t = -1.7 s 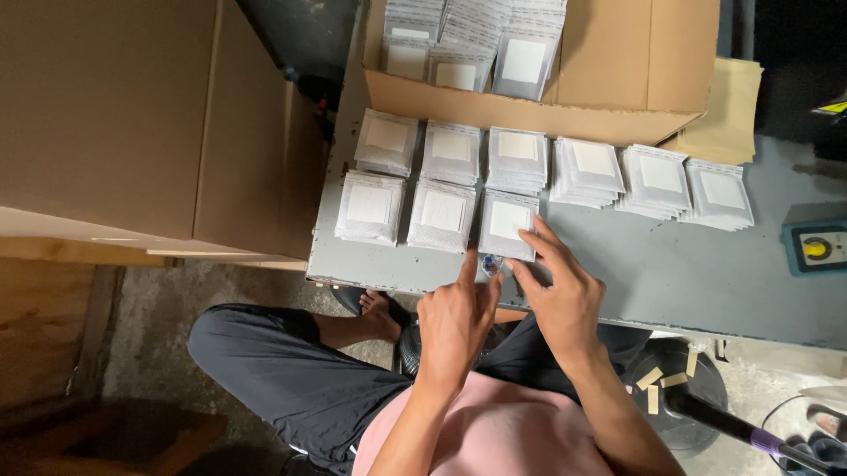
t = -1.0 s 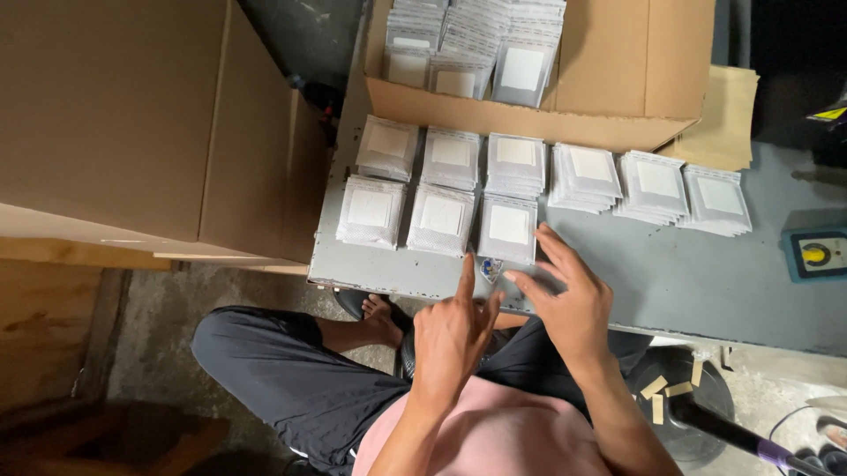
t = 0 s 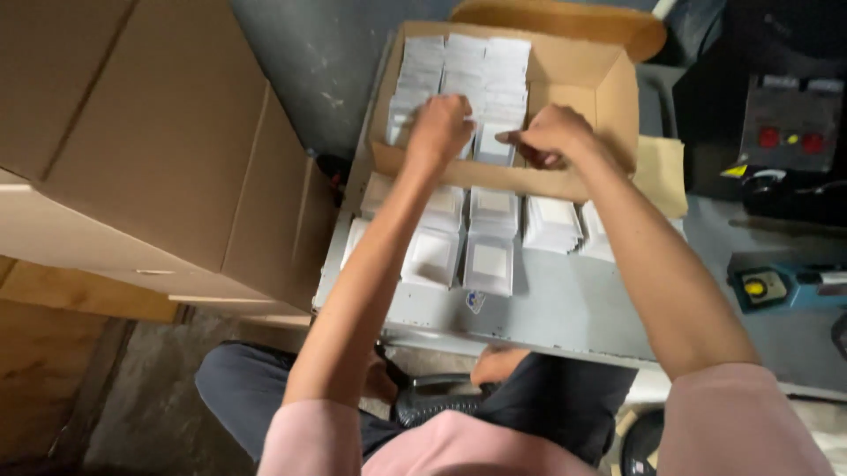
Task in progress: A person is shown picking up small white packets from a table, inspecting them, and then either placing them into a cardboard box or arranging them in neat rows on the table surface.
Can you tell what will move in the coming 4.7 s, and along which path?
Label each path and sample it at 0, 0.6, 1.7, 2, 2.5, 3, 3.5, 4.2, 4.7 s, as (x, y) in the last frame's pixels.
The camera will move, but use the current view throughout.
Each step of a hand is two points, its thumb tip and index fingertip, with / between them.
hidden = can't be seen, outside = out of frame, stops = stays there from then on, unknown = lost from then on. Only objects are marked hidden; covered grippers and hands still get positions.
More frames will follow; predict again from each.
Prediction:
small white translucent packet: (496, 141) (506, 118) (511, 195) (512, 205) (501, 198) (493, 174) (496, 198) (496, 211) (488, 205)
left hand: (472, 126)/(470, 116) (483, 105)/(477, 89) (488, 154)/(495, 177) (494, 164)/(486, 154) (486, 176)/(481, 180) (486, 185)/(479, 183) (498, 211)/(476, 200) (496, 214)/(485, 210) (487, 200)/(475, 196)
right hand: (496, 147)/(523, 159) (517, 115)/(520, 107) (530, 182)/(528, 145) (524, 178)/(519, 182) (520, 189)/(522, 189) (495, 197)/(503, 192) (512, 181)/(514, 184) (504, 173)/(502, 179) (502, 180)/(500, 166)

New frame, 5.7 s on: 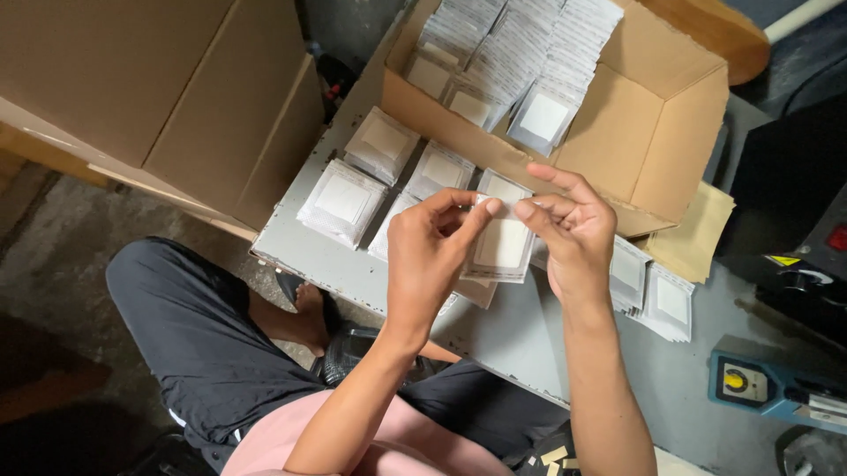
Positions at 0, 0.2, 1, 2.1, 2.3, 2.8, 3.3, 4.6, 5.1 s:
small white translucent packet: (500, 242) (498, 242) (501, 228) (503, 232) (492, 242) (499, 214) (508, 219) (496, 202) (493, 191)
left hand: (495, 200)/(489, 206) (494, 201)/(488, 209) (480, 190)/(486, 197) (499, 221)/(478, 181) (496, 212)/(467, 168) (493, 231)/(450, 161) (442, 187)/(451, 171) (474, 200)/(445, 166) (493, 233)/(440, 151)
right hand: (516, 203)/(533, 166) (517, 199)/(527, 167) (517, 201)/(526, 166) (520, 207)/(526, 165) (513, 234)/(505, 176) (526, 202)/(526, 206) (509, 231)/(524, 213) (511, 220)/(524, 158) (504, 215)/(518, 179)

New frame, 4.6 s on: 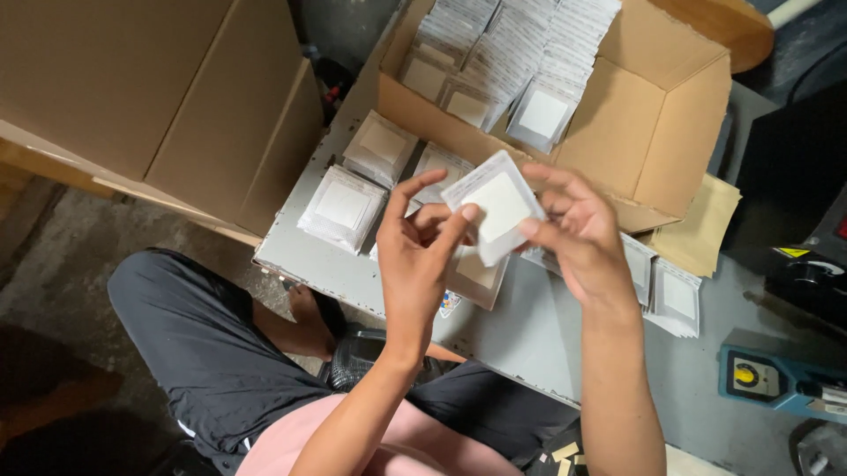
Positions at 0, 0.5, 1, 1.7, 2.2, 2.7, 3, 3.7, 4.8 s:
small white translucent packet: (496, 208) (494, 196) (503, 187) (501, 220) (503, 210) (500, 216) (505, 225) (526, 197) (480, 274)
left hand: (474, 208)/(444, 173) (494, 239)/(439, 159) (473, 213)/(443, 162) (488, 233)/(450, 174) (487, 234)/(457, 188) (485, 229)/(456, 182) (477, 230)/(466, 192) (398, 232)/(404, 233) (445, 337)/(437, 274)
right hand: (513, 225)/(524, 162) (506, 220)/(519, 183) (503, 238)/(531, 165) (495, 233)/(500, 205) (485, 239)/(497, 216) (485, 242)/(501, 222) (497, 229)/(502, 217) (540, 199)/(547, 191) (497, 274)/(514, 253)

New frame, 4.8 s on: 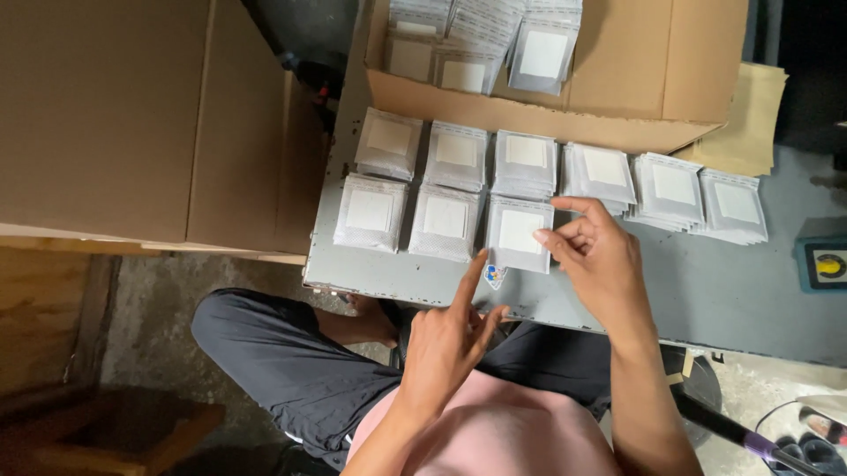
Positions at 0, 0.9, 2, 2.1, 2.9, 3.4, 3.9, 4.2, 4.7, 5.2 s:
small white translucent packet: (541, 58) (541, 58) (541, 58) (541, 58) (541, 58) (541, 58) (541, 58) (549, 67) (549, 60) (560, 2)
left hand: (505, 310)/(480, 251) (469, 296)/(460, 290) (440, 301)/(431, 273) (441, 313)/(431, 284) (436, 191)/(436, 170) (557, 25)/(560, 12) (536, 31)/(551, 13) (554, 31)/(557, 14) (544, 21)/outside outside
right hand: (540, 235)/(551, 209) (539, 232)/(543, 215) (434, 268)/(414, 250) (429, 273)/(426, 251) (646, 153)/(647, 150) (607, 63)/(609, 45) (602, 77)/(603, 64) (566, 80)/(584, 67) (598, 59)/(591, 48) outside

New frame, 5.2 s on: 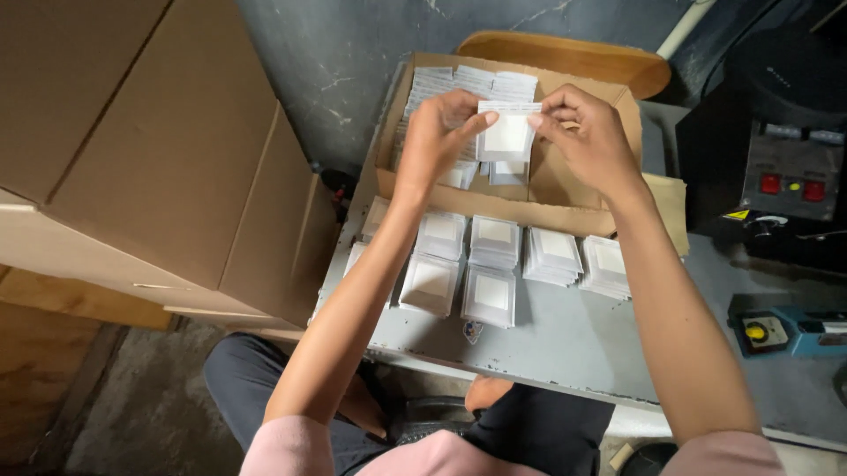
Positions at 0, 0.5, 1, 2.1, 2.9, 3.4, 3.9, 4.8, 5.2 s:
small white translucent packet: (507, 132) (515, 190) (513, 208) (505, 214) (496, 223) (497, 217) (498, 229) (507, 257) (500, 249)
left hand: (499, 116)/(496, 112) (505, 158)/(508, 164) (493, 177)/(490, 166) (509, 226)/(486, 208) (496, 242)/(467, 219) (490, 241)/(463, 220) (496, 242)/(473, 225) (482, 244)/(477, 246) (484, 257)/(462, 246)
right hand: (531, 117)/(539, 119) (540, 156)/(531, 160) (524, 204)/(528, 222) (524, 217)/(525, 209) (516, 226)/(526, 199) (517, 224)/(527, 193) (512, 229)/(524, 199) (512, 221)/(506, 226) (513, 230)/(513, 225)

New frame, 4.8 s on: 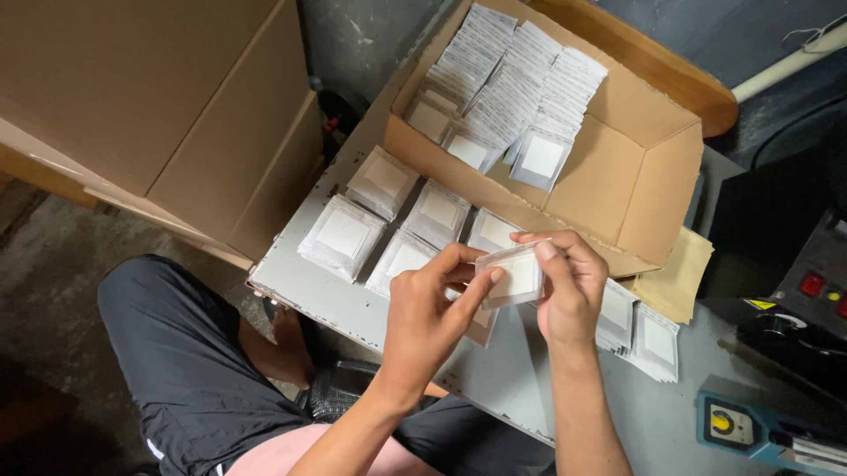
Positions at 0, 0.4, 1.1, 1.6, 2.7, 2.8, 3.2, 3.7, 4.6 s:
small white translucent packet: (511, 275) (506, 262) (506, 272) (511, 266) (501, 252) (501, 253) (491, 249) (508, 266) (491, 241)
left hand: (503, 270)/(493, 267) (497, 283)/(473, 258) (517, 292)/(487, 244) (522, 283)/(490, 234) (514, 269)/(500, 246) (515, 273)/(495, 244) (503, 263)/(479, 235) (521, 287)/(493, 238) (491, 263)/(454, 208)
right hand: (541, 243)/(530, 245) (536, 254)/(537, 246) (530, 245)/(541, 216) (535, 244)/(553, 210) (536, 236)/(562, 199) (532, 236)/(562, 199) (529, 238)/(559, 200) (524, 240)/(550, 201) (509, 254)/(530, 213)

